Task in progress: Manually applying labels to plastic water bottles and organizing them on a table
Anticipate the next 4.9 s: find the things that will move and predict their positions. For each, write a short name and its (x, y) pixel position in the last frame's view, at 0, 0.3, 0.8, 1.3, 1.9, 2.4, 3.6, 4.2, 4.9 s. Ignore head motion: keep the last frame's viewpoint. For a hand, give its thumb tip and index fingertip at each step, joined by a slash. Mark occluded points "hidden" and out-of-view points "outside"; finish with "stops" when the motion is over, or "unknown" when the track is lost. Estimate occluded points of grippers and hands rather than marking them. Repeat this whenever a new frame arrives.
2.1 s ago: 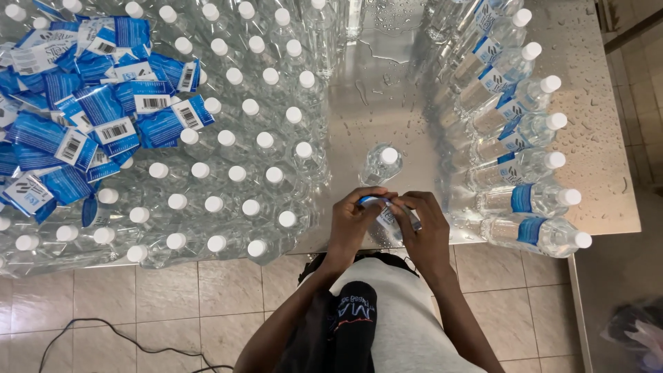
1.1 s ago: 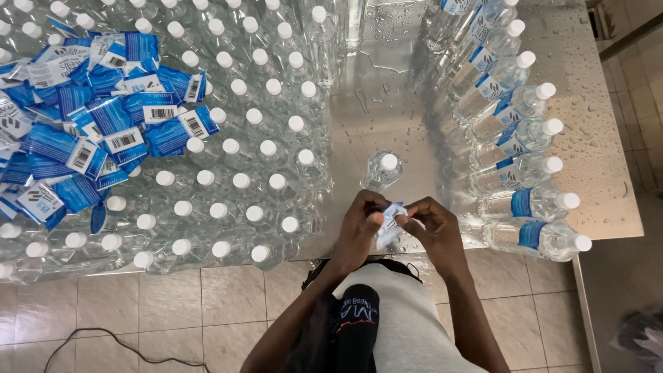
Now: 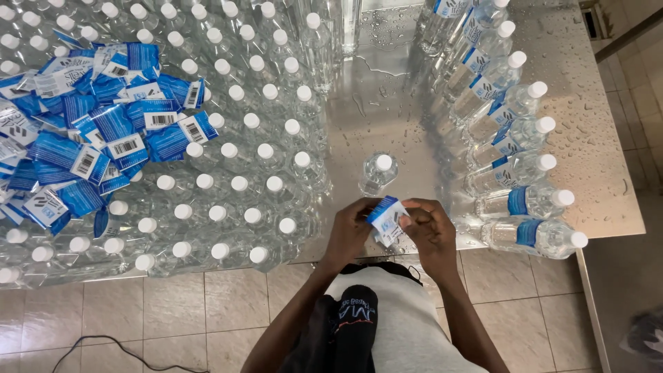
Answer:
clear water bottle with white cap: (379, 172) (379, 172) (379, 172) (379, 172) (381, 173) (389, 201) stops
blue and white label sleeve: (388, 221) (383, 224) (400, 178) (390, 161) (388, 161) (393, 193) stops
left hand: (372, 218)/(383, 200) (372, 205)/(378, 185) (372, 182)/(379, 156) (390, 154)/(383, 138) (371, 156)/(372, 136) (375, 190)/(388, 171) (378, 199)/(388, 170) (377, 197)/(379, 169) (381, 186)/(386, 169)
right hand: (403, 220)/(405, 205) (392, 244)/(390, 237) (396, 212)/(389, 191) (391, 186)/(384, 177) (363, 196)/(391, 154) (393, 225)/(424, 178) (404, 216)/(405, 199) (391, 224)/(393, 220) (387, 209)/(404, 190)

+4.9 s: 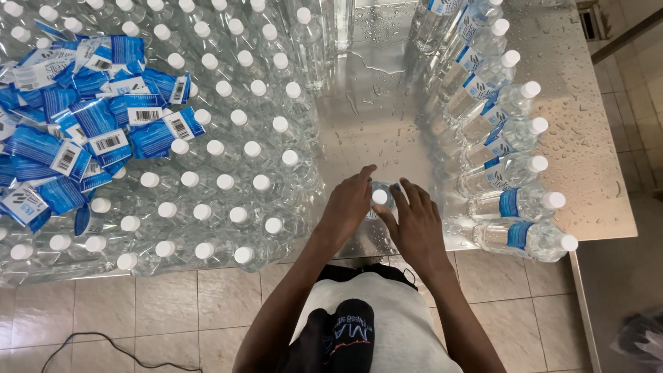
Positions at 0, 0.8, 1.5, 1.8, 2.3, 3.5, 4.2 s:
left hand: (369, 185)/(375, 168) (364, 198)/(367, 166) (366, 190)/(375, 167) (364, 203)/(369, 174) (365, 186)/(373, 173) (361, 190)/(373, 177) (358, 203)/(368, 178)
right hand: (374, 209)/(392, 190) (372, 224)/(376, 215) (377, 209)/(397, 195) (376, 216)/(388, 210) (387, 207)/(396, 196) (397, 200)/(393, 184) (398, 206)/(396, 187)

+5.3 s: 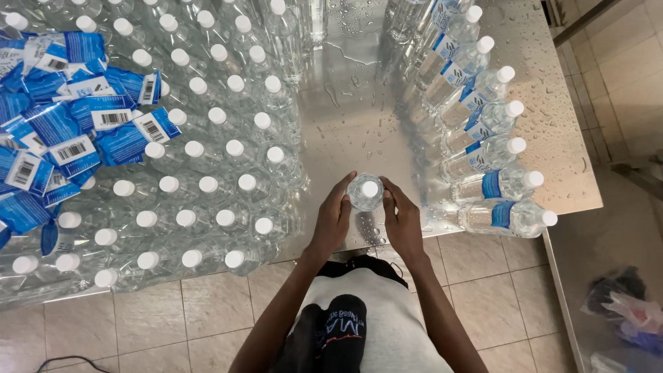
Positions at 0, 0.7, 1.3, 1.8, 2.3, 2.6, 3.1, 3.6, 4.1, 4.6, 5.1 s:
clear water bottle with white cap: (366, 194) (366, 193) (368, 193) (370, 192) (368, 192) (368, 195) (392, 82) (412, 21) (420, 16) stops
blue and white label sleeve: (366, 192) hidden hidden hidden hidden hidden (390, 86) (412, 17) (421, 12) stops
clear water bottle with white cap: (316, 19) (316, 19) (316, 19) (316, 19) (316, 19) (316, 19) (316, 19) (316, 19) (316, 19) outside (322, 81)
left hand: (347, 194)/(354, 173) (341, 201)/(348, 189) (342, 194)/(340, 193) (346, 199)/(347, 193) (343, 196)/(341, 194) (343, 199)/(341, 194) (338, 244)/(340, 235) (307, 275)/(311, 266) (288, 296)/(290, 281) (188, 341)/(198, 326) (97, 191)/(86, 178)
right hand: (387, 192)/(381, 177) (387, 194)/(382, 179) (359, 222)/(386, 179) (347, 210)/(375, 180) (350, 210)/(372, 183) (351, 210)/(373, 188) (373, 104)/(395, 83) (378, 58)/(381, 47) (369, 56)/(381, 32) (304, 13)/outside (322, 96)/(337, 70)

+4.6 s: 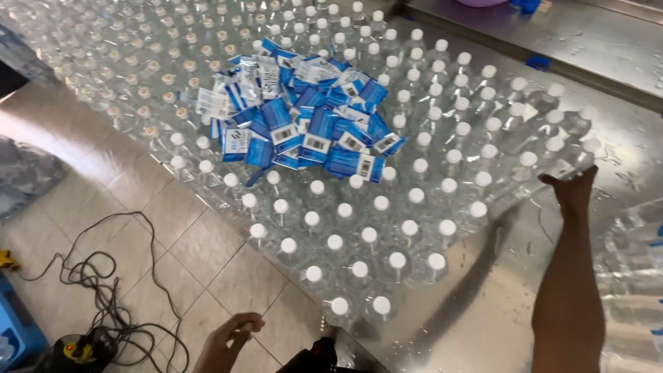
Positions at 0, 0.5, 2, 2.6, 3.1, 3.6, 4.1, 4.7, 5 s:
clear water bottle with white cap: (565, 166) (515, 243) (512, 355) (512, 355) (512, 355) (512, 355) (512, 355) (512, 355) (520, 355)
blue and white label sleeve: (354, 164) (354, 164) outside outside outside outside outside (534, 352) (529, 347)
left hand: (249, 322)/(261, 317) (314, 183)/(320, 172) outside outside (521, 361)/outside outside outside (533, 347)/(508, 336) (525, 333)/(522, 327)
right hand: (540, 176)/(593, 165) (505, 247)/(538, 240) outside outside outside outside outside outside outside

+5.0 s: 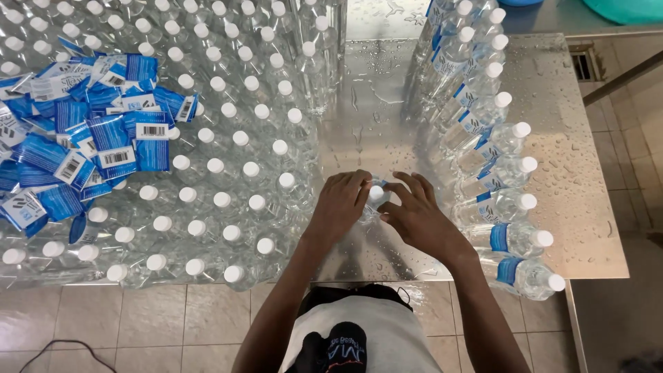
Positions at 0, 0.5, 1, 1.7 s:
left hand: (369, 185)/(369, 181) (365, 180)/(372, 170) (361, 203)/(363, 175) (357, 205)/(362, 178)
right hand: (381, 220)/(387, 214) (388, 201)/(386, 196) (391, 202)/(387, 183) (394, 203)/(390, 190)

